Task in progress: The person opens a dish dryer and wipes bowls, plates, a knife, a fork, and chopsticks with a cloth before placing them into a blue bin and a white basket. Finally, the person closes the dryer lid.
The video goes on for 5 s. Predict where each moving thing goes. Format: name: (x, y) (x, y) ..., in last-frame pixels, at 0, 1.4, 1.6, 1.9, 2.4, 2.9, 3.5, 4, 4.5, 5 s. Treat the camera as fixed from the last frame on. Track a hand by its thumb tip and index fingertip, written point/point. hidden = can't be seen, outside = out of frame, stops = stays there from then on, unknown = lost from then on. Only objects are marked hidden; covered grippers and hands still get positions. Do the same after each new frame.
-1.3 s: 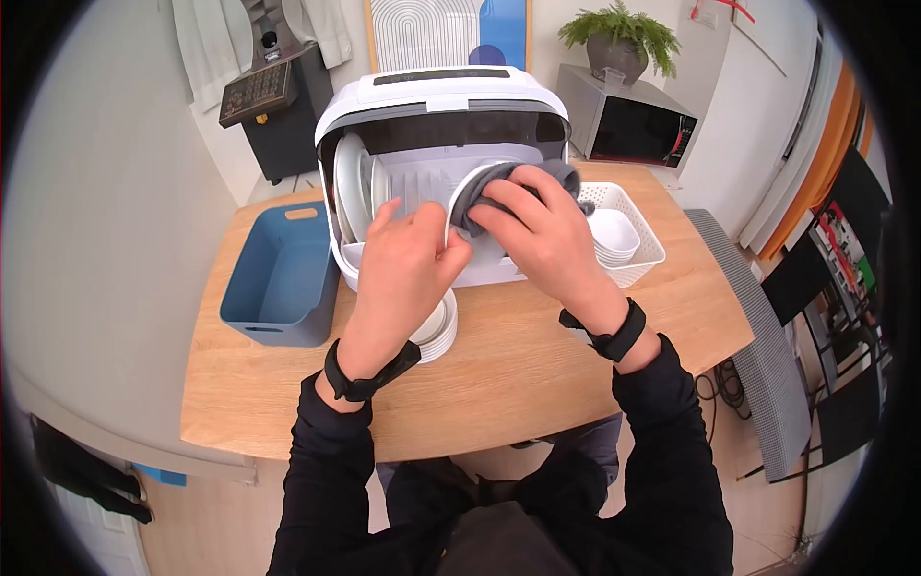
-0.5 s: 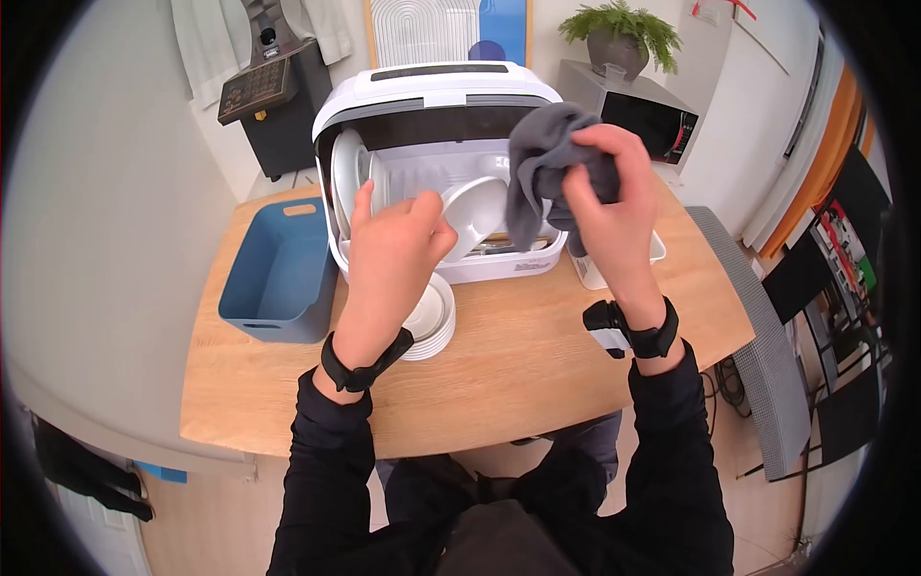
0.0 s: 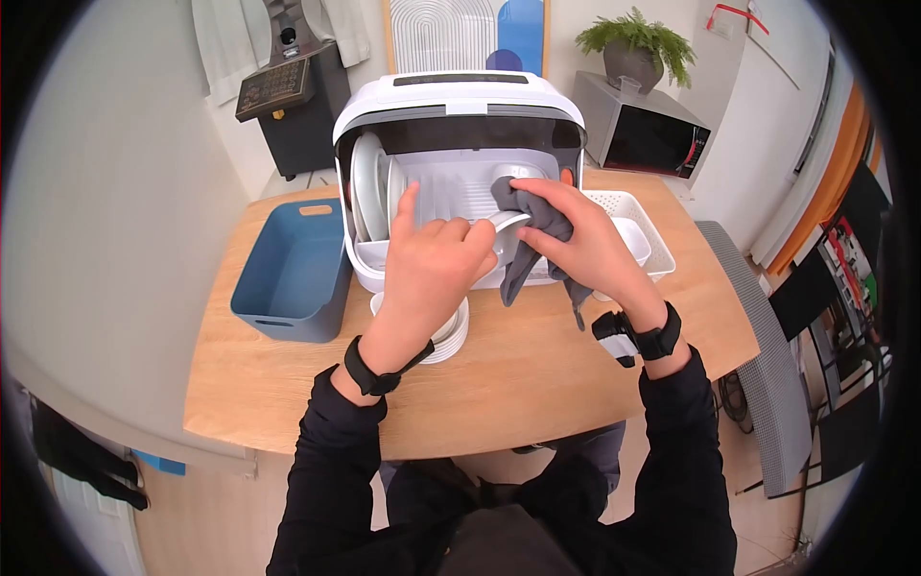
gray cloth: (535, 230) (536, 253) (542, 235) (521, 214) (541, 225) (535, 206) (541, 211) (554, 236) (534, 227) (531, 255)
small white square bowl: (501, 235) (519, 208) (523, 202) (489, 229) (515, 204) (498, 213) (498, 219) (484, 207) (514, 278) (487, 253)
left hand: (473, 235)/(464, 251) (481, 235)/(466, 249) (477, 228)/(460, 238) (453, 249)/(446, 250) (466, 231)/(471, 209) (467, 237)/(466, 211) (473, 235)/(465, 208) (440, 214)/(448, 194) (483, 234)/(491, 231) (454, 223)/(457, 222)
right hand: (525, 236)/(520, 193) (523, 211)/(538, 182) (530, 206)/(552, 172) (532, 218)/(525, 191) (525, 212)/(549, 167) (534, 212)/(533, 178) (527, 218)/(536, 176) (539, 238)/(559, 192) (531, 246)/(518, 194) (522, 250)/(516, 214)

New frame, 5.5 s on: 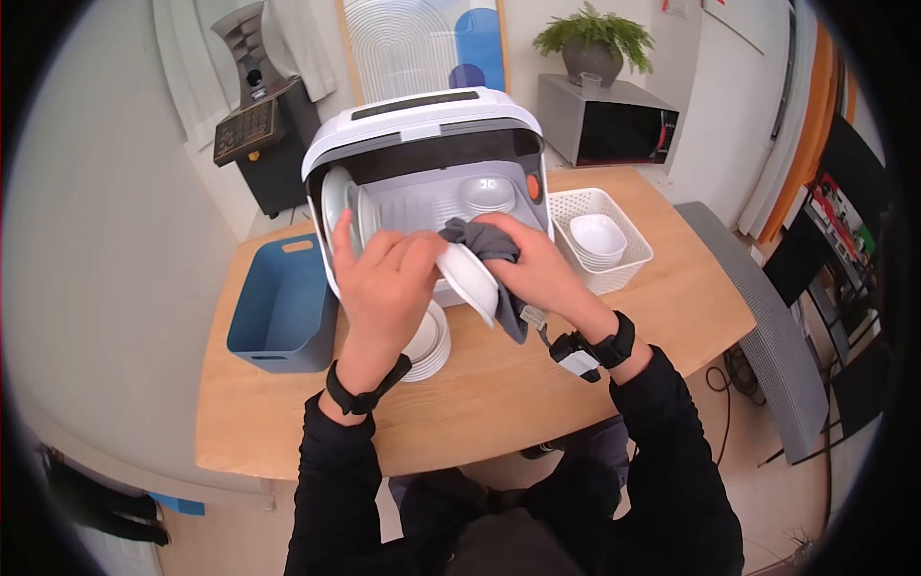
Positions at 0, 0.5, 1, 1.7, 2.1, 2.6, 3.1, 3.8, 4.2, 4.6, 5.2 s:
gray cloth: (492, 256) (599, 302) (651, 316) (647, 310) (575, 278) (527, 280) (526, 281) (528, 284) (520, 269) (426, 223) (440, 219)
small white square bowl: (468, 281) (572, 234) (592, 224) (595, 231) stops
small white square bowl: (488, 192) (488, 192) (488, 192) (488, 192) (488, 192) (488, 193) (479, 187) (396, 241) (398, 249) (415, 249) (405, 225)
left hand: (424, 252)/(437, 248) (552, 215)/(541, 199) (586, 209)/(579, 198) (593, 223)/(585, 208) (488, 194)/(479, 191) (472, 191)/(456, 185) (457, 186)/(454, 182) (366, 235)/(359, 224) (370, 234)/(366, 224) (383, 235)/(391, 227) (374, 212)/(368, 204)
right hand: (484, 262)/(475, 225) (603, 281)/(605, 258) (655, 302)/(653, 275) (652, 299)/(648, 270) (580, 276)/(578, 243) (528, 276)/(527, 255) (530, 273)/(529, 257) (529, 274)/(521, 252) (526, 257)/(516, 230) (431, 242)/(415, 194) (427, 228)/(439, 178)

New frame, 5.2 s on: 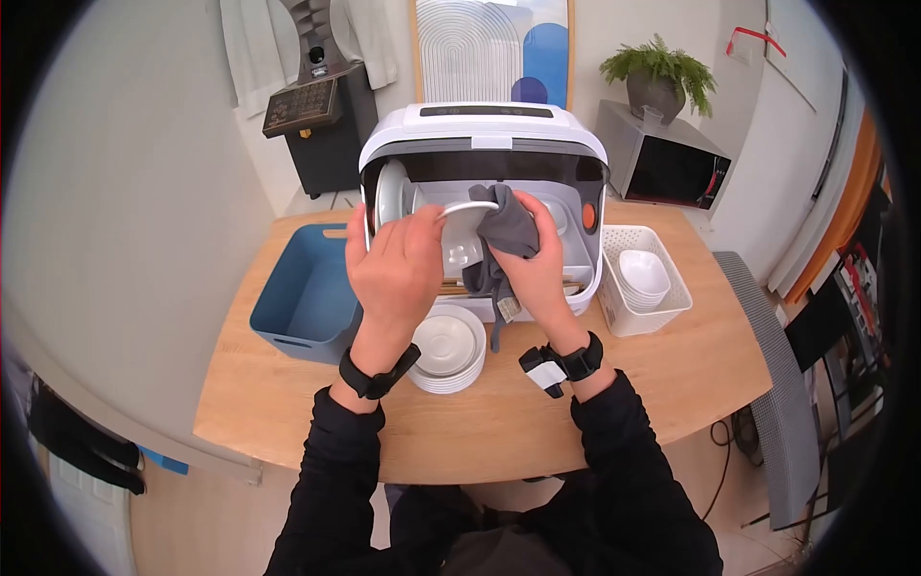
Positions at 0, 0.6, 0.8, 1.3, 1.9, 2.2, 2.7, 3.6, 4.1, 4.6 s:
gray cloth: (502, 238) (499, 231) (521, 222) (511, 225) (489, 240) (511, 226) (533, 223) (509, 234) (536, 226) (523, 228)
small white square bowl: (466, 238) (472, 250) (475, 231) (477, 239) (471, 256) (474, 231) stops
left hand: (439, 219)/(436, 210) (444, 231)/(456, 216) (443, 232)/(441, 212) (446, 228)/(447, 213) (441, 242)/(445, 225) (444, 243)/(442, 226) (454, 237)/(447, 218) (438, 240)/(444, 220) (455, 248)/(453, 215) (448, 239)/(447, 212)
right hand: (487, 244)/(509, 195) (490, 242)/(499, 197) (505, 230)/(522, 184) (503, 236)/(508, 193) (497, 250)/(487, 211) (506, 235)/(508, 195) (516, 233)/(526, 189) (506, 244)/(506, 202) (517, 235)/(532, 188) (510, 239)/(517, 197)

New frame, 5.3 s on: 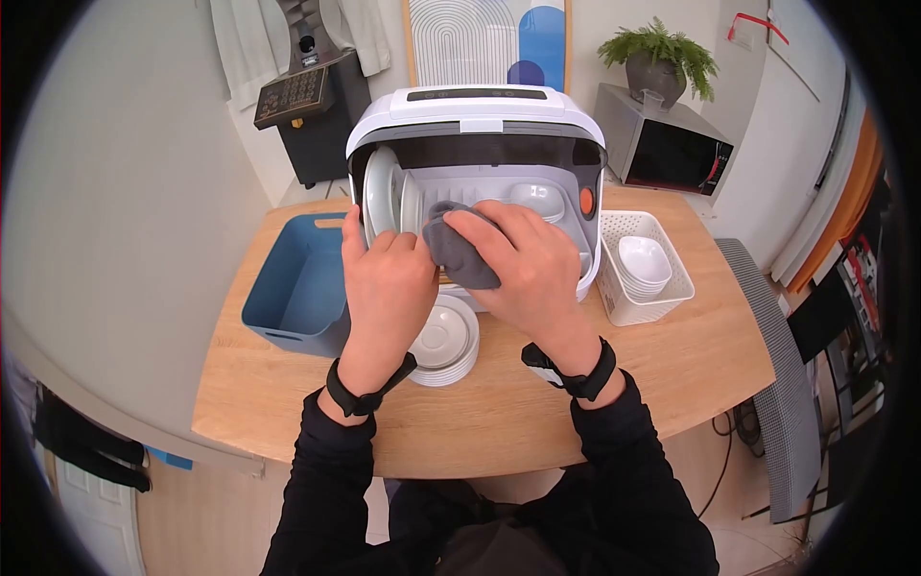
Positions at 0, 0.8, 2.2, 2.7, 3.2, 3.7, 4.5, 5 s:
gray cloth: (459, 248) (541, 214) (499, 246) (486, 251) (539, 215) (469, 244) (495, 245) (498, 222)
small white square bowl: (443, 262) (453, 227) (463, 265) (438, 245) (453, 216) (463, 205) (441, 214) (455, 210)
left hand: (423, 245)/(419, 257) (395, 220)/(419, 193) (421, 232)/(438, 217) (402, 229)/(417, 209) (415, 224)/(411, 202) (427, 233)/(425, 209) (406, 226)/(402, 207) (435, 231)/(427, 218)
right hand: (471, 260)/(456, 219) (533, 215)/(546, 160) (489, 231)/(480, 203) (486, 255)/(492, 188) (515, 222)/(559, 169) (471, 251)/(466, 225) (507, 238)/(507, 195) (506, 229)/(512, 175)

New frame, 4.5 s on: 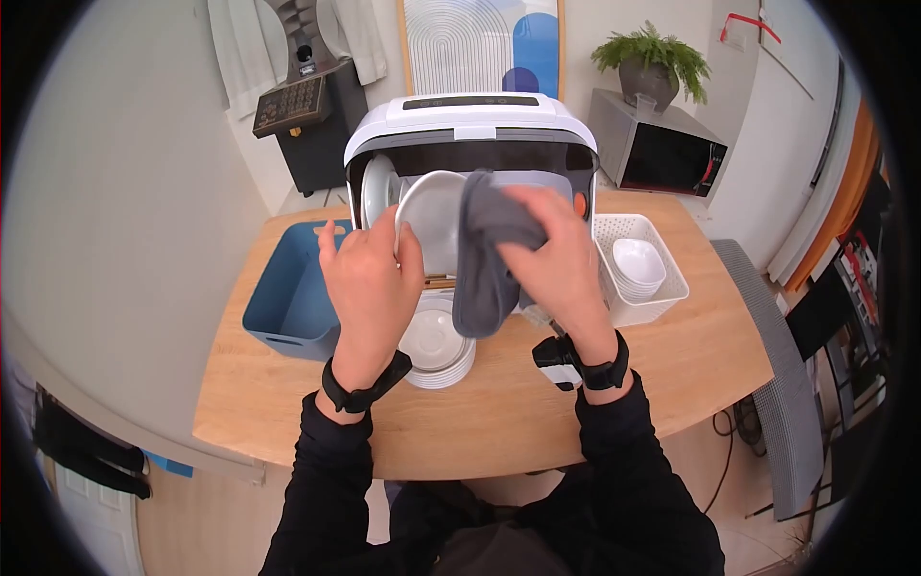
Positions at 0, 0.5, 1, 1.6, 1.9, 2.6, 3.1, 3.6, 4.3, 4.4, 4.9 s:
gray cloth: (489, 248) (492, 226) (497, 230) (511, 223) (511, 218) (509, 222) (583, 264) (673, 296) (713, 319) (712, 318) (699, 312)
small white square bowl: (436, 219) (450, 215) (462, 199) (459, 215) (455, 226) (464, 211) (543, 266) (613, 220) (644, 258) stops
left hand: (403, 231)/(399, 212) (431, 235)/(423, 223) (431, 236)/(428, 222) (416, 239)/(423, 202) (419, 234)/(421, 196) (430, 237)/(424, 232) (513, 267)/(502, 267) (579, 213)/(570, 221) (617, 251)/(610, 247) (613, 253)/(607, 249) (617, 243)/(609, 240)
right hand: (500, 241)/(500, 199) (499, 232)/(504, 180) (486, 221)/(508, 171) (494, 222)/(514, 170) (497, 225)/(508, 174) (511, 225)/(527, 172) (592, 261)/(605, 211) (692, 292)/(689, 262) (728, 308)/(729, 278) (729, 308)/(729, 277) (715, 302)/(712, 268)

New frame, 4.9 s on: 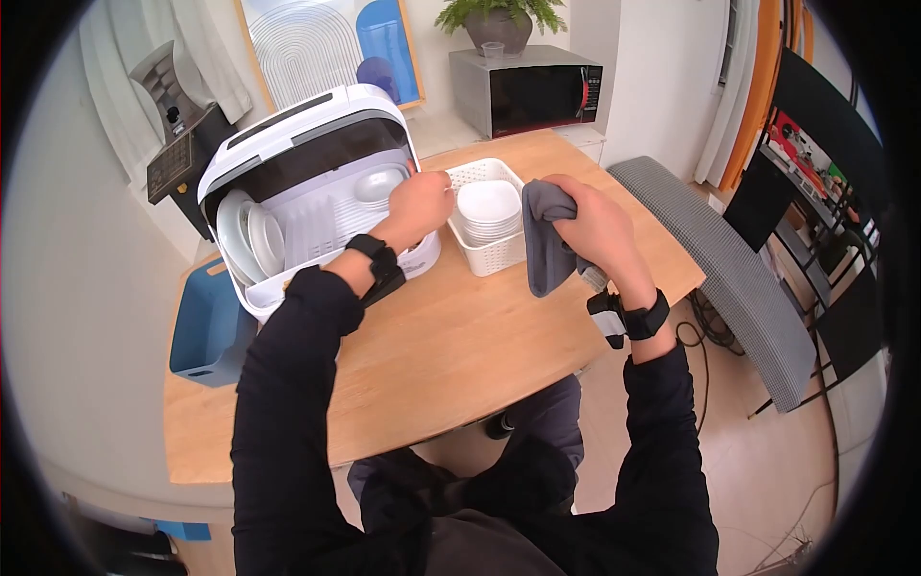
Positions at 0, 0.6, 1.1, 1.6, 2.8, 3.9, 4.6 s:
gray cloth: (547, 233) (466, 243) (467, 244) (381, 211) (280, 225) (293, 211) (278, 224)
small white square bowl: (378, 184) (378, 184) (375, 184) (319, 233) (269, 238) (235, 259) (262, 263)
left hand: (447, 194)/(443, 194) (349, 194)/(343, 204) (355, 182)/(348, 196) (297, 231)/(289, 248) (262, 247)/(251, 259) (225, 268)/(213, 283) (238, 259)/(222, 276)
right hand: (562, 217)/(548, 184) (480, 234)/(467, 204) (480, 235)/(467, 205) (401, 208)/(380, 162) (287, 234)/(278, 213) (292, 211)/(278, 186) (263, 251)/(265, 194)

